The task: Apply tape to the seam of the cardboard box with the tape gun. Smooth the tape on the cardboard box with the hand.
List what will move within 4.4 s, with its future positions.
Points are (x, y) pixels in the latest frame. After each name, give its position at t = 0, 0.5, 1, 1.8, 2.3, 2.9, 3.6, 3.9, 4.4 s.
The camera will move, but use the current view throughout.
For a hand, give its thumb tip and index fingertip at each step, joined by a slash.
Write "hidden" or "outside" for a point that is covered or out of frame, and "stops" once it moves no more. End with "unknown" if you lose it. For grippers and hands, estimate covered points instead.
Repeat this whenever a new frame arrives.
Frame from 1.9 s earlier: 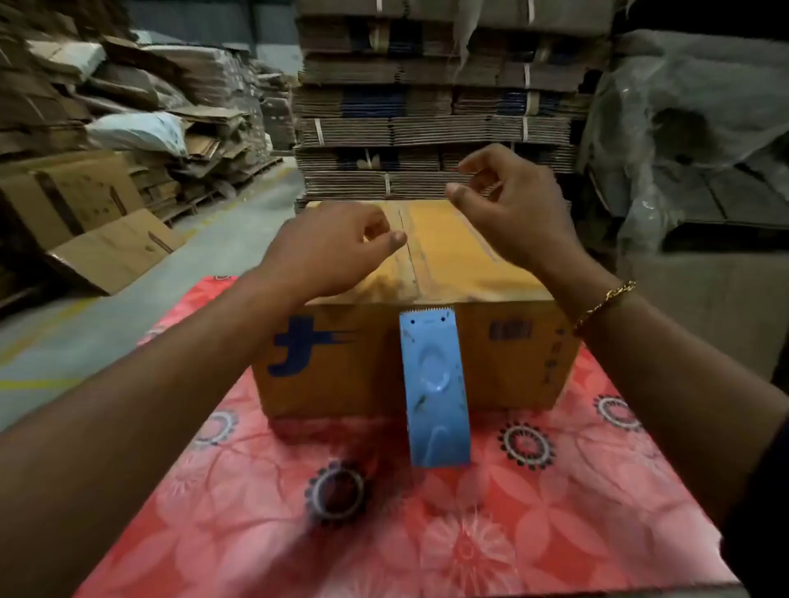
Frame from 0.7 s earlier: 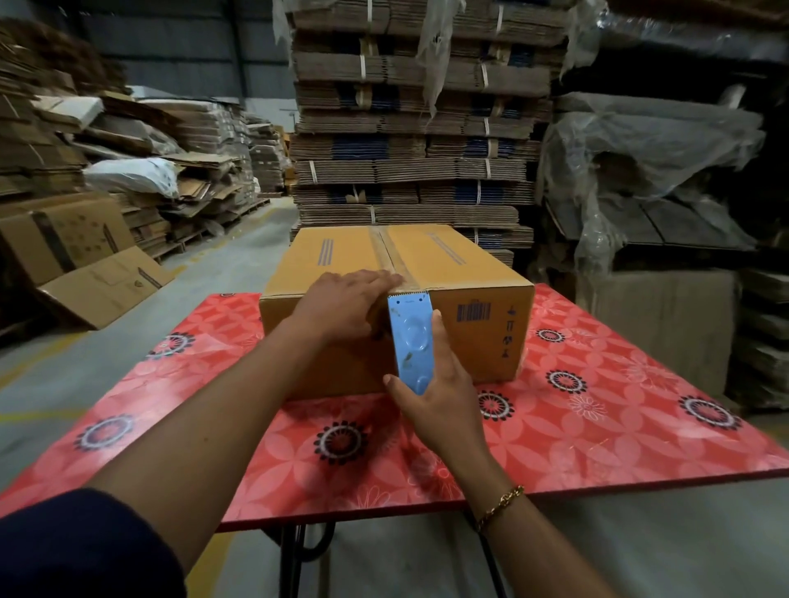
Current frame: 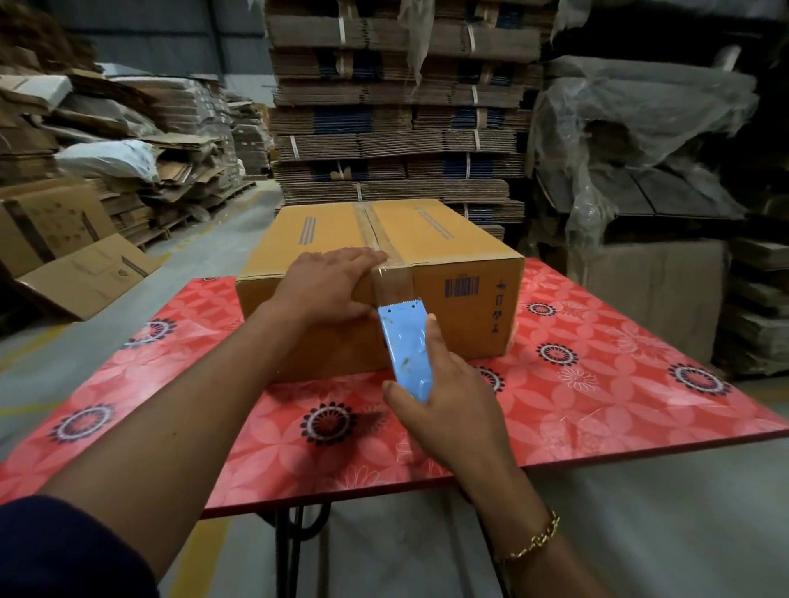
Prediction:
blue tape gun with tape roll: (407, 349) (432, 347) (439, 344) (429, 369) (404, 412) (419, 409) stops
left hand: (375, 308)/(385, 246) (376, 307)/(385, 245) (375, 311)/(386, 249) (376, 310)/(387, 249) (373, 310)/(384, 246) (362, 298)/(353, 295) (382, 295)/(380, 315) (382, 292)/(379, 313) (382, 294)/(361, 324)
right hand: (390, 375)/(435, 302) (386, 319)/(421, 320) (394, 313)/(416, 322) (452, 415)/(422, 337) (429, 439)/(386, 384) (414, 287)/(420, 310) (414, 307)/(415, 316) (424, 291)/(430, 296) (391, 274)/(394, 259)

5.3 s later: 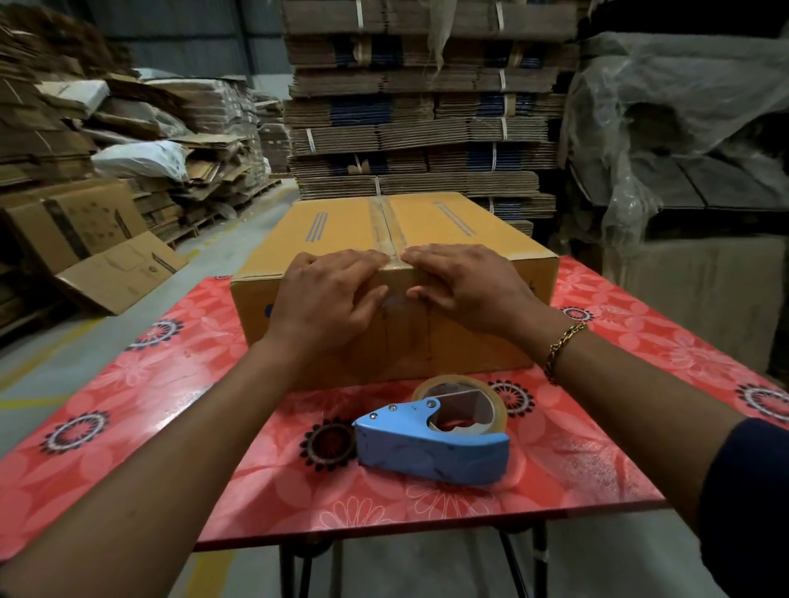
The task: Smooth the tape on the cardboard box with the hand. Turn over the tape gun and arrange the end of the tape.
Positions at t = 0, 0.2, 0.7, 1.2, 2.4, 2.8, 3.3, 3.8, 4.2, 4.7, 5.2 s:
left hand: (383, 286)/(384, 257) (396, 276)/(379, 263) (392, 304)/(380, 259) (386, 316)/(380, 259) (389, 313)/(377, 258) (383, 286)/(380, 257) (378, 341)/(381, 257) (381, 376)/(366, 401) (400, 449)/(365, 400) (418, 537)/(397, 441) (438, 525)/(403, 455)
right hand: (412, 292)/(407, 257) (417, 293)/(406, 255) (406, 287)/(404, 251) (412, 311)/(406, 257) (417, 309)/(410, 256) (412, 282)/(409, 258) (419, 315)/(413, 248) (472, 388)/(494, 401) (475, 393)/(478, 402) (439, 380)/(424, 353) (485, 486)/(484, 459)

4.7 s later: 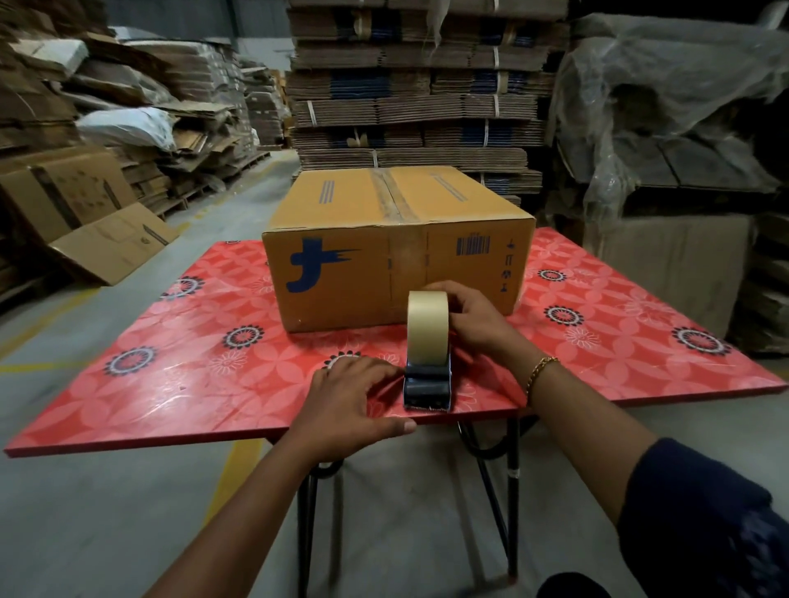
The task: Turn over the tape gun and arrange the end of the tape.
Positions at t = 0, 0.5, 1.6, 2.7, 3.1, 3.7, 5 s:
left hand: (418, 421)/(400, 363) (433, 413)/(405, 373) (433, 403)/(407, 380) (434, 401)/(415, 371) (438, 396)/(417, 374) (440, 396)/(416, 377) (428, 417)/(423, 415)
right hand: (434, 319)/(422, 298) (468, 389)/(468, 370) (445, 384)/(442, 378) (452, 387)/(449, 384) (456, 395)/(452, 393) (467, 406)/(462, 401) (491, 423)/(495, 378)

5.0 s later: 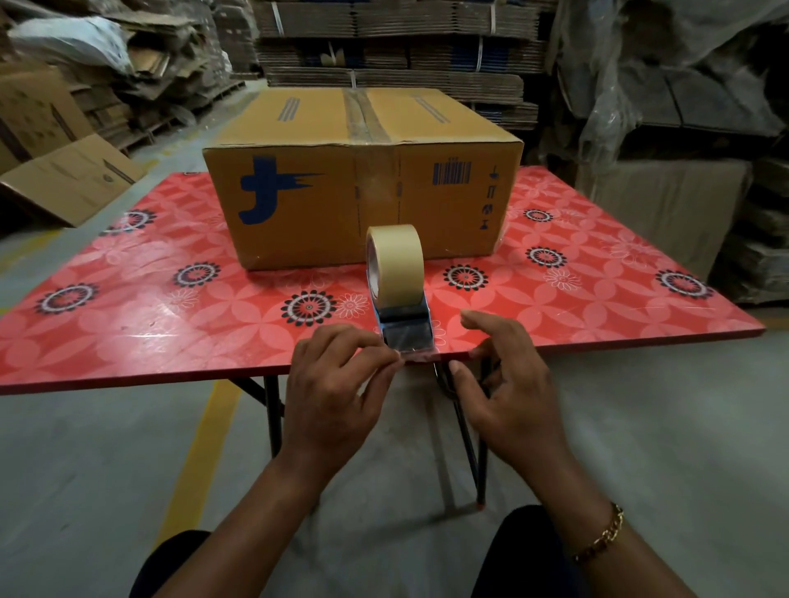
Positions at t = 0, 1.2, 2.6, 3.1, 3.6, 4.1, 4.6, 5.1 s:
left hand: (393, 356)/(388, 355) (398, 340)/(394, 349) (399, 348)/(402, 372) (420, 334)/(422, 351) (416, 340)/(416, 358) (396, 356)/(424, 356) (352, 286)/(364, 284) (360, 259)/(369, 268)
right hand: (460, 363)/(467, 315) (424, 337)/(434, 344) (429, 348)/(444, 310) (430, 346)/(442, 309) (418, 350)/(441, 315) (434, 351)/(440, 319) (473, 312)/(458, 323) (462, 272)/(444, 276)

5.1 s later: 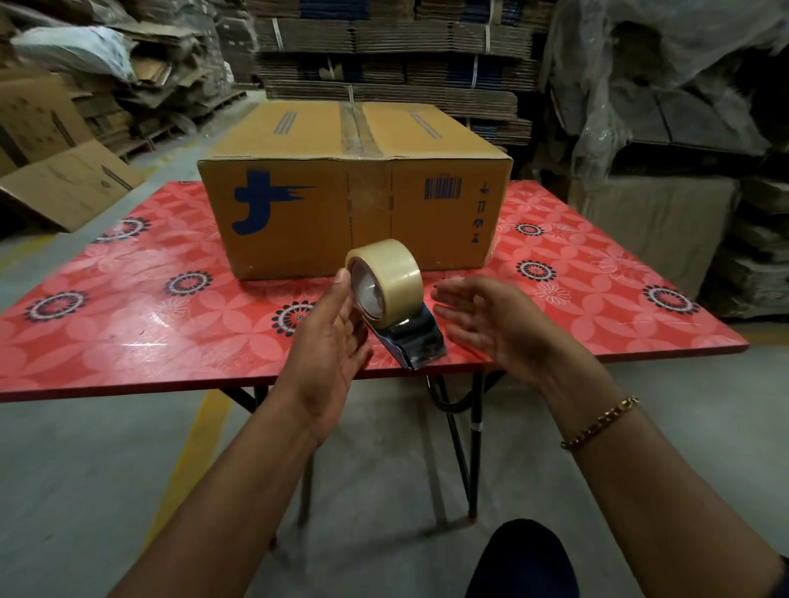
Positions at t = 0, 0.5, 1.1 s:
blue tape gun with tape roll: (397, 303) (496, 282) (599, 225)
left hand: (349, 273)/(359, 280) (478, 254)/(503, 267) (587, 186)/(608, 222)
right hand: (450, 286)/(434, 289) (525, 282)/(499, 284) (634, 209)/(592, 222)

